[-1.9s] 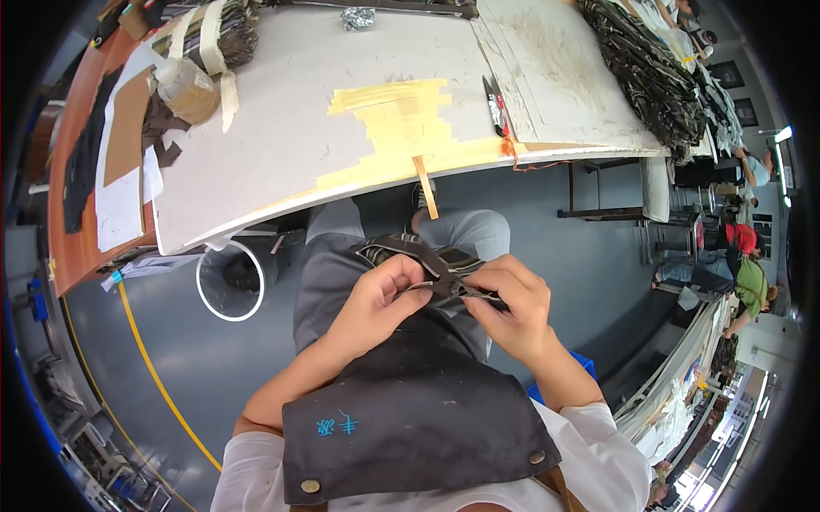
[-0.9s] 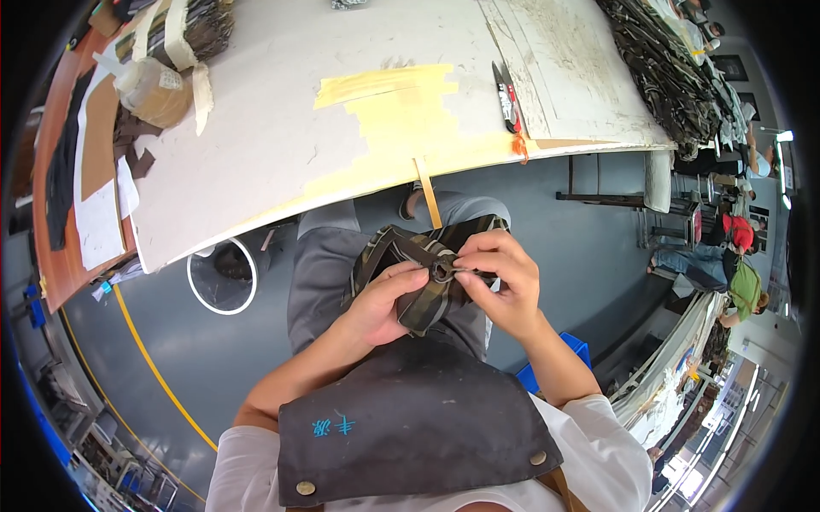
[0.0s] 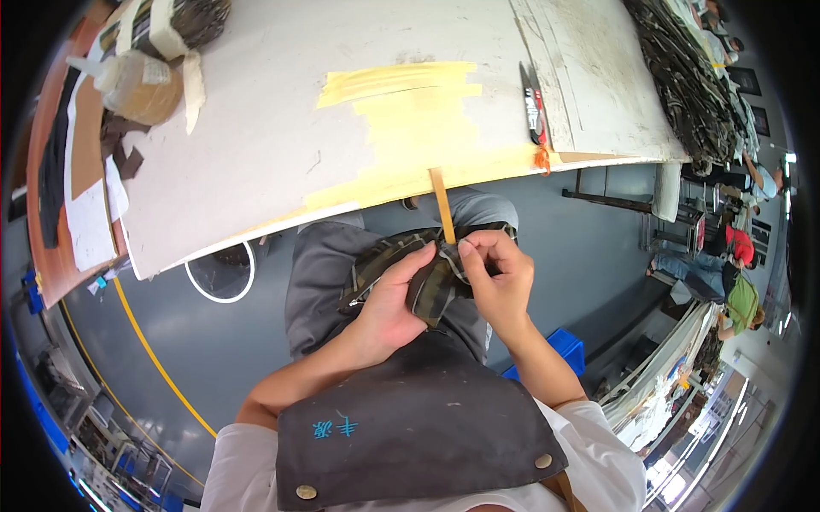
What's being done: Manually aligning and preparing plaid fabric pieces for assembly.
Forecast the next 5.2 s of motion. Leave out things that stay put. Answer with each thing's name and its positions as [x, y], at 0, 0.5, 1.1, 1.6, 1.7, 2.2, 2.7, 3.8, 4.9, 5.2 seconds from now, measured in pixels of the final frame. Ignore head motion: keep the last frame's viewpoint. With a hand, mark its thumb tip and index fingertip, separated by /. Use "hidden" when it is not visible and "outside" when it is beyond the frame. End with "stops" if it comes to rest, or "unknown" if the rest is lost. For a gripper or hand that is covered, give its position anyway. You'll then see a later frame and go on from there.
dark plaid zippered fabric pouch: [425, 271] [429, 272] [429, 257] [441, 253] [443, 256] [437, 258] [438, 258] [437, 252] stops
left hand: [429, 245]/[447, 248] [436, 232]/[458, 234] [441, 206]/[450, 207] [442, 237]/[431, 221] [435, 234]/[432, 222] [428, 226]/[431, 225] [431, 237]/[431, 231] [431, 220]/[427, 218] [432, 213]/[427, 214] [431, 210]/[427, 212]
right hand: [464, 246]/[468, 246] [473, 235]/[476, 237] [458, 267]/[469, 255] [452, 226]/[458, 215] [451, 227]/[456, 217] [445, 227]/[448, 216] [449, 231]/[448, 214] [445, 228]/[452, 219] [443, 206]/[449, 203] [442, 194]/[446, 199]

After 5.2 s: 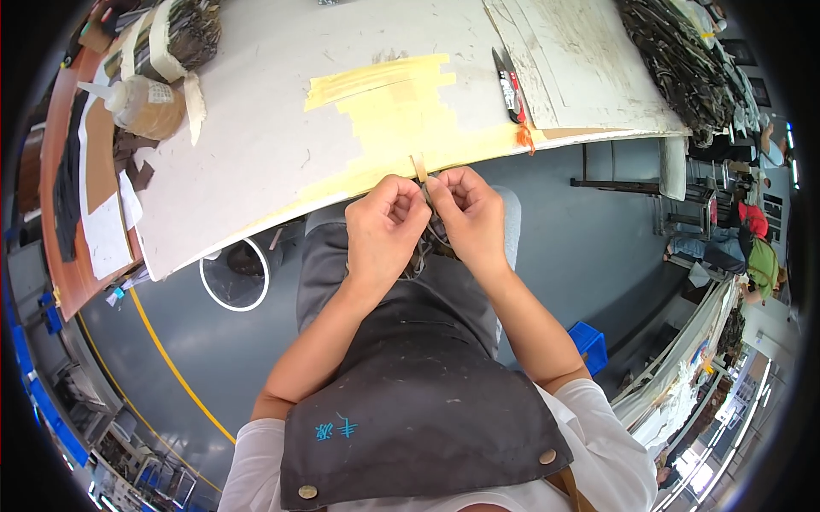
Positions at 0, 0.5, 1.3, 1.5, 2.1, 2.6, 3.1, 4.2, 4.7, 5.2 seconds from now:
dark plaid zippered fabric pouch: [430, 238] [428, 239] [424, 235] [425, 233] [428, 253] [449, 295] [438, 362] [459, 343] [536, 298] [495, 345]
left hand: [421, 201]/[417, 202] [423, 196]/[420, 197] [418, 192]/[429, 195] [419, 192]/[427, 196] [426, 223]/[418, 229] [417, 367]/[442, 328] [425, 343]/[451, 307] [429, 365]/[459, 333] [489, 358]/[486, 344] [484, 340]/[502, 326]
right hand: [430, 184]/[435, 189] [438, 221]/[440, 200] [439, 196]/[439, 187] [436, 185]/[438, 183] [441, 246]/[444, 206] [471, 340]/[462, 324] [441, 357]/[441, 339] [482, 350]/[488, 325] [618, 269]/[651, 240] [519, 363]/[530, 334]

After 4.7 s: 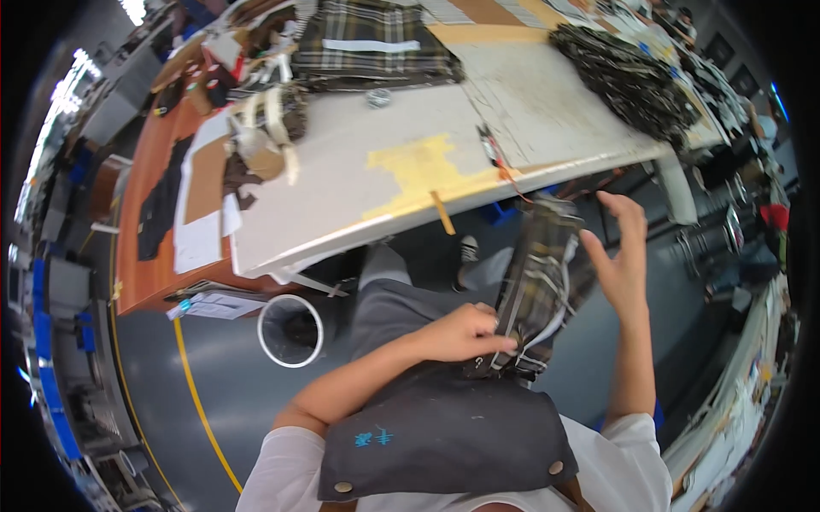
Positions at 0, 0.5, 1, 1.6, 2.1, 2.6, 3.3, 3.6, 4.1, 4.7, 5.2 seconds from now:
dark plaid zippered fabric pouch: [538, 288] [502, 313] [463, 297] [460, 288] [458, 283] [451, 265] [454, 274] [459, 271] stops
left hand: [507, 346]/[505, 342] [491, 307]/[505, 297] [463, 298]/[479, 284] [447, 265]/[471, 268] [450, 259]/[468, 260] [443, 238]/[453, 239] [452, 240]/[458, 243] [439, 245]/[434, 239] [446, 247]/[444, 243] stops
right hand: [590, 237]/[601, 200] [527, 330]/[529, 299] [488, 302]/[487, 285] [474, 265]/[474, 264] [475, 258]/[477, 260] [466, 252]/[469, 246] [469, 267]/[476, 266] [468, 244]/[469, 245] [460, 248]/[460, 246] stops

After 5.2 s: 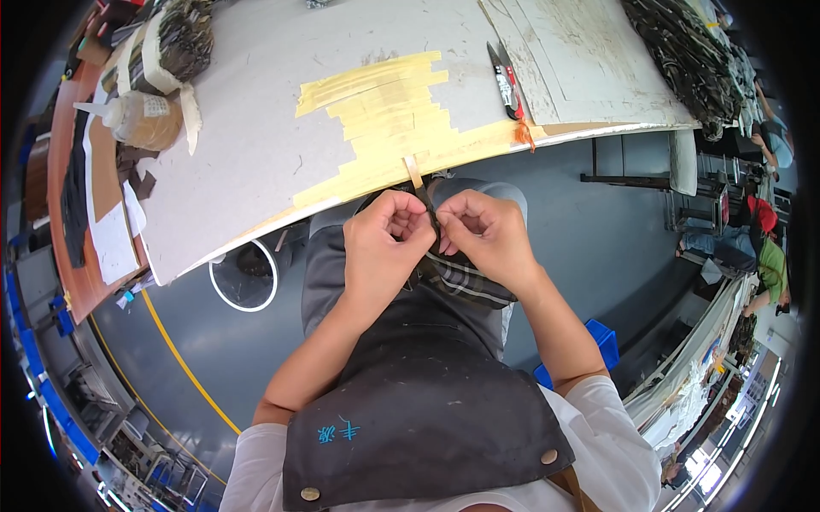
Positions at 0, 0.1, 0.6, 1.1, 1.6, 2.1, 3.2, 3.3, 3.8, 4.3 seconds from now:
dark plaid zippered fabric pouch: [445, 266] [444, 266] [447, 261] [445, 260] [444, 255] [443, 257] [439, 254] [438, 250] [437, 246] [439, 254]
left hand: [426, 219]/[420, 213] [424, 217]/[420, 213] [423, 215]/[421, 214] [425, 210]/[419, 207] [422, 208]/[418, 206] [419, 204]/[415, 204] [423, 199]/[423, 186] [423, 199]/[423, 190] [419, 195]/[418, 192] [408, 195]/[430, 203]
right hand: [443, 219]/[441, 221] [443, 219]/[441, 220] [441, 210]/[442, 205] [439, 210]/[441, 205] [439, 204]/[440, 202] [434, 199]/[437, 191] [434, 198]/[439, 200] [431, 190]/[439, 198] [439, 183]/[437, 193] [444, 214]/[440, 202]

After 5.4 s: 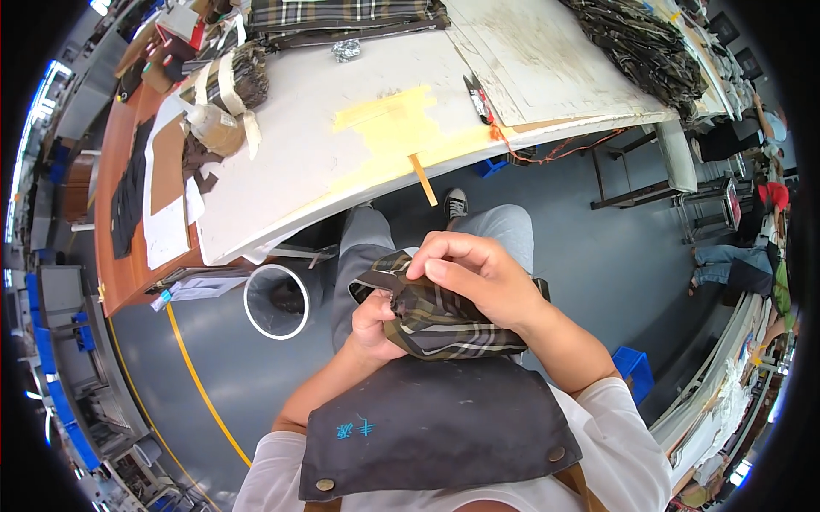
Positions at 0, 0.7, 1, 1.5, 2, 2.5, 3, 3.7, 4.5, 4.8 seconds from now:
dark plaid zippered fabric pouch: [446, 317] [445, 325] [442, 319] [414, 285] [366, 27] outside outside outside outside hidden
dark plaid zippered fabric pouch: hidden hidden hidden hidden hidden [621, 15] [663, 46] [480, 270] [463, 257] [462, 260]
left hand: [386, 308]/[431, 269] [375, 289]/[412, 272] [371, 289]/[415, 264] [442, 335]/[430, 288] outside [348, 17]/outside [557, 63]/outside [472, 289]/[476, 263] [416, 272]/[401, 257] [436, 256]/[433, 249]
right hand: [420, 293]/[413, 276] [411, 296]/[408, 269] [437, 297]/[412, 263] [465, 307]/[447, 278] outside [658, 28]/[658, 28] unknown

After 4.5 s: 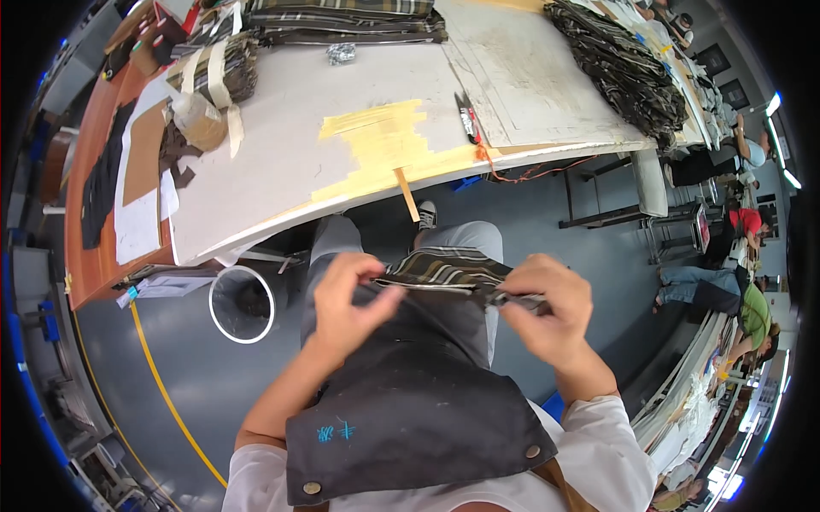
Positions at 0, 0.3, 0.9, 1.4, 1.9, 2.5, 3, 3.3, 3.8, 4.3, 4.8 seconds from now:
dark plaid zippered fabric pouch: [446, 274] [444, 277] [412, 275] [408, 265] [411, 267] [413, 258] [415, 241] stops
left hand: [395, 285]/[381, 270] [417, 271]/[417, 265] [420, 309]/[436, 290] [412, 274]/[429, 267] [415, 251]/[431, 253] [403, 230]/[427, 231] [419, 220]/[422, 222] [399, 222]/[391, 213] [403, 223]/[408, 224] stops
right hand: [498, 306]/[510, 289] [464, 301]/[475, 287] [445, 303]/[450, 282] [429, 271]/[432, 251] [438, 247]/[440, 244] [433, 234]/[437, 234] [427, 251]/[433, 244] [426, 234]/[432, 229] [417, 229]/[421, 223] stops

